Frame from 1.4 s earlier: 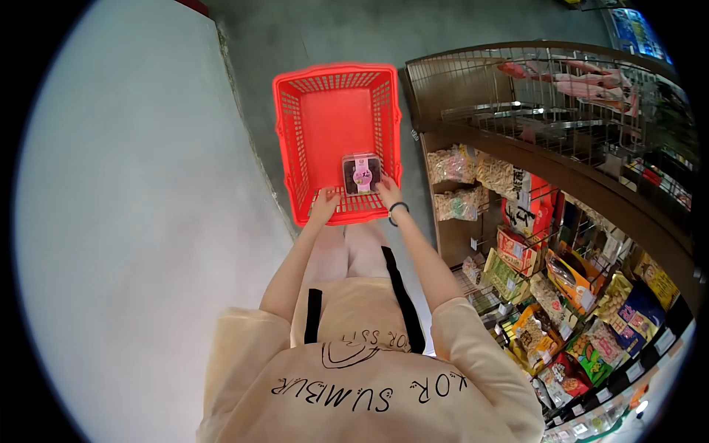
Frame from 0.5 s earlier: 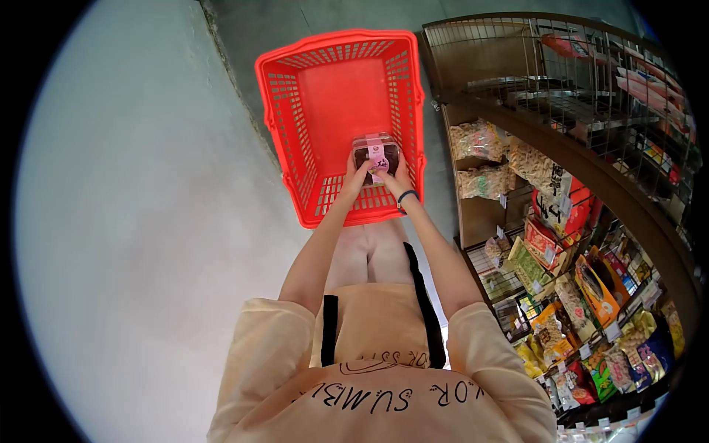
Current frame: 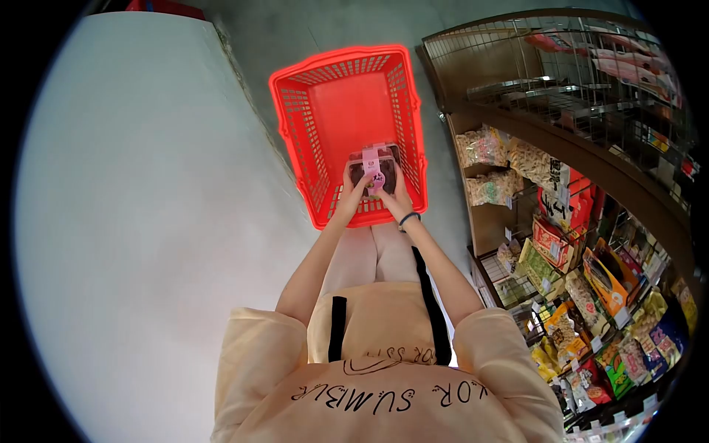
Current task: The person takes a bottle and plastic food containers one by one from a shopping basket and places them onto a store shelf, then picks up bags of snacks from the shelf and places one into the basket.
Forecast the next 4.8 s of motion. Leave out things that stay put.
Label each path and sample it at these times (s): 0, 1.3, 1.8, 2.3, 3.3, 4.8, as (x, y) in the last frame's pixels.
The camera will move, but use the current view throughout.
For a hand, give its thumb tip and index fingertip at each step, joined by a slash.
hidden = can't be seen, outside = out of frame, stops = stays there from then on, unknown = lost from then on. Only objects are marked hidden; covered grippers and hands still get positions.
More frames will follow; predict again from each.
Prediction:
clear plastic box of dried plums with pink label: (372, 172) (518, 432) outside hidden hidden hidden
left hand: (370, 174)/(350, 160) (487, 441)/(529, 426) unknown
right hand: (376, 190)/(395, 160) (470, 442)/(516, 422) outside unknown

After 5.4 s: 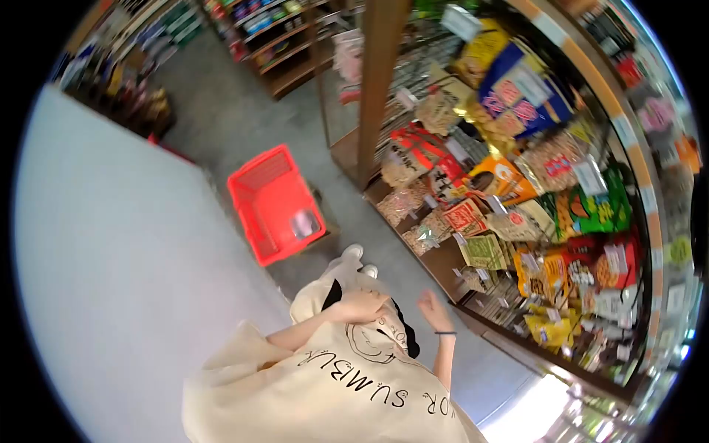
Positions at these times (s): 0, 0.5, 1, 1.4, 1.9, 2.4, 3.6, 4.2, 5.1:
clear plastic box of dried plums with pink label: (304, 224) (304, 224) (304, 224) (304, 224) (304, 224) (303, 221) (285, 214) (267, 210) (358, 230)
left hand: (383, 315)/(384, 295) (324, 303)/(318, 288) (276, 285)/(272, 271) (273, 280)/(270, 268) (280, 240)/(278, 233) (289, 234)/(289, 235) (285, 221)/(279, 215) (267, 222)/(253, 214) (331, 263)/(316, 207)
right hand: (417, 302)/(424, 290) (375, 271)/(380, 254) (323, 289)/(332, 281) (306, 260)/(310, 256) (306, 223)/(309, 223) (304, 228)/(316, 218) (283, 214)/(293, 209) (271, 219)/(285, 206) (343, 264)/(392, 258)

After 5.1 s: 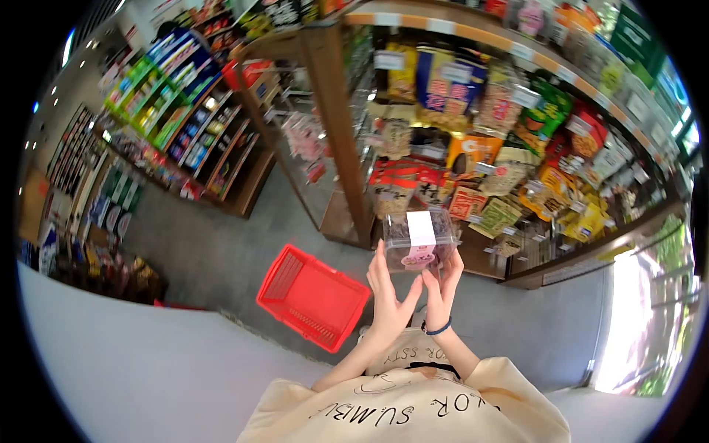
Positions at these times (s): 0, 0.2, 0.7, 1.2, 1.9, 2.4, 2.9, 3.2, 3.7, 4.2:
clear plastic box of dried plums with pink label: (419, 240) (499, 199) (617, 119) (613, 47) (549, 19) (543, 24) stops
left hand: (415, 279)/(380, 243) (488, 242)/(456, 196) (600, 154)/(581, 94) (607, 68)/(578, 10) (545, 23)/outside (535, 27)/(509, 5) (526, 27)/(508, 5) (529, 32)/(513, 4) (533, 39)/outside (424, 259)/(418, 257)
right hand: (425, 272)/(452, 243) (494, 242)/(529, 212) (605, 170)/(632, 141) (609, 82)/(633, 63) (557, 40)/(571, 29) (553, 40)/(564, 32) (548, 42)/(560, 32) (549, 42)/(559, 30) (577, 66)/(598, 37) (517, 266)/(513, 260)

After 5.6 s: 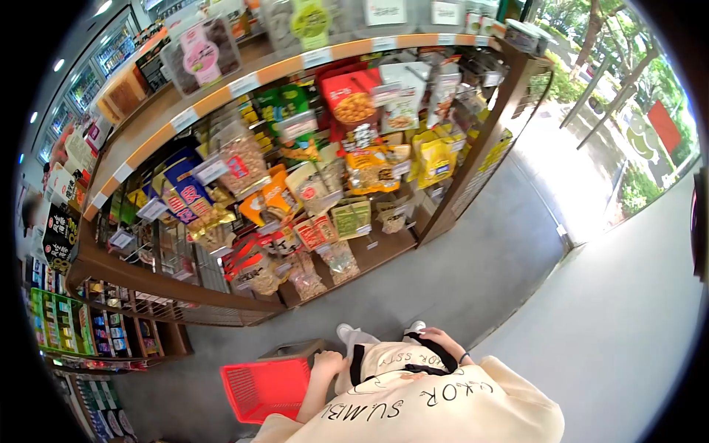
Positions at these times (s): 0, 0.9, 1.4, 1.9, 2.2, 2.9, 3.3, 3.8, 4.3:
yellow snack bag with blue label: (435, 159) (435, 159) (435, 159) (438, 160) (435, 162) (446, 169) (449, 170) (456, 172) (470, 206)
left hand: (348, 360)/(337, 362) (447, 322)/(439, 309) (447, 239)/(436, 229) (421, 165)/(409, 163) (429, 169)/(417, 167) (438, 172)/(430, 176) (442, 173)/(434, 179) (448, 175)/(441, 184) (464, 213)/(457, 217)
right hand: (422, 336)/(420, 332) (473, 341)/(473, 342) (469, 251)/(467, 252) (444, 184)/(453, 169) (443, 177)/(447, 170) (461, 166)/(457, 178) (464, 168)/(457, 178) (470, 167)/(465, 180) (484, 198)/(478, 211)

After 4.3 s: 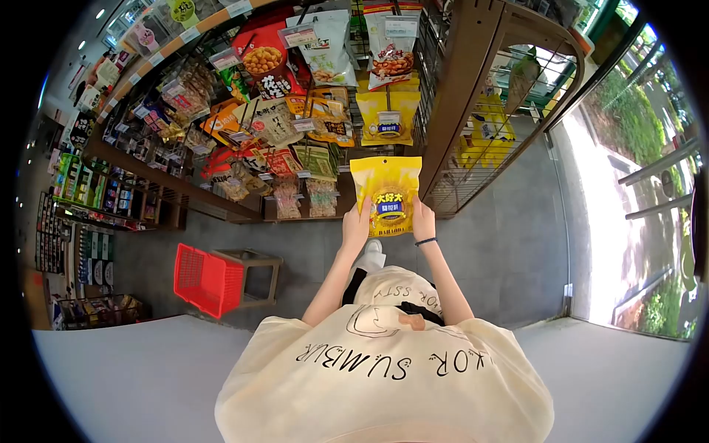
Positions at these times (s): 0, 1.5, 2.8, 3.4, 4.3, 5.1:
yellow snack bag with blue label: (387, 196) (262, 300) (217, 327) (202, 292) (220, 275) (218, 274)
left hand: (368, 199)/(370, 201) (252, 312)/(264, 313) (216, 336)/(224, 332) (204, 299)/(208, 299) (220, 279)/(223, 283) (228, 285)/(219, 283)
right hand: (417, 196)/(411, 208) (269, 283)/(277, 282) (214, 312)/(219, 311) (203, 279)/(208, 279) (223, 267)/(226, 261) (229, 275)/(218, 271)

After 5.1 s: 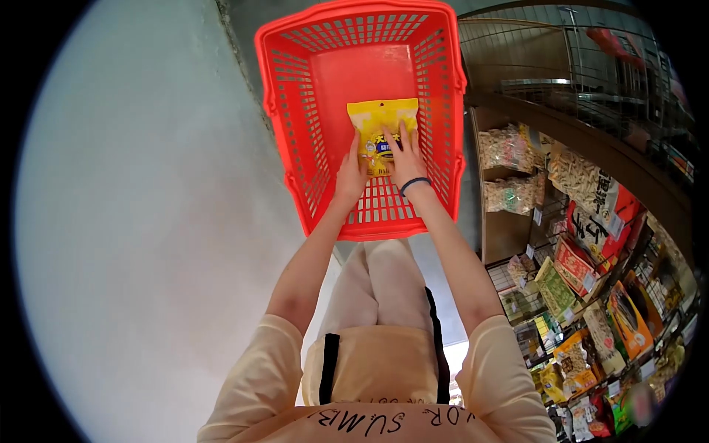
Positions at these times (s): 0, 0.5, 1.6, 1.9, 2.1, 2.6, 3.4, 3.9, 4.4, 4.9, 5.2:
yellow snack bag with blue label: (383, 135) (383, 136) (394, 151) stops
left hand: (365, 162)/(355, 131) (369, 166)/(359, 132) (352, 305)/(352, 294) (332, 337)/(331, 328) (328, 345)/(326, 336) (372, 361)/(372, 352) (488, 390)/(494, 382) (534, 397)/(545, 384) (554, 388)/(562, 373) (552, 388)/(553, 379) (550, 395)/(551, 384)
right hand: (392, 162)/(388, 127) (398, 167)/(395, 134) (431, 291)/(433, 280) (434, 308)/(435, 303) (438, 325)/(437, 322) (433, 347)/(436, 344) (503, 381)/(508, 377) (542, 395)/(545, 387) (546, 384)/(548, 374) (543, 376)/(546, 366) (542, 389)/(543, 378)

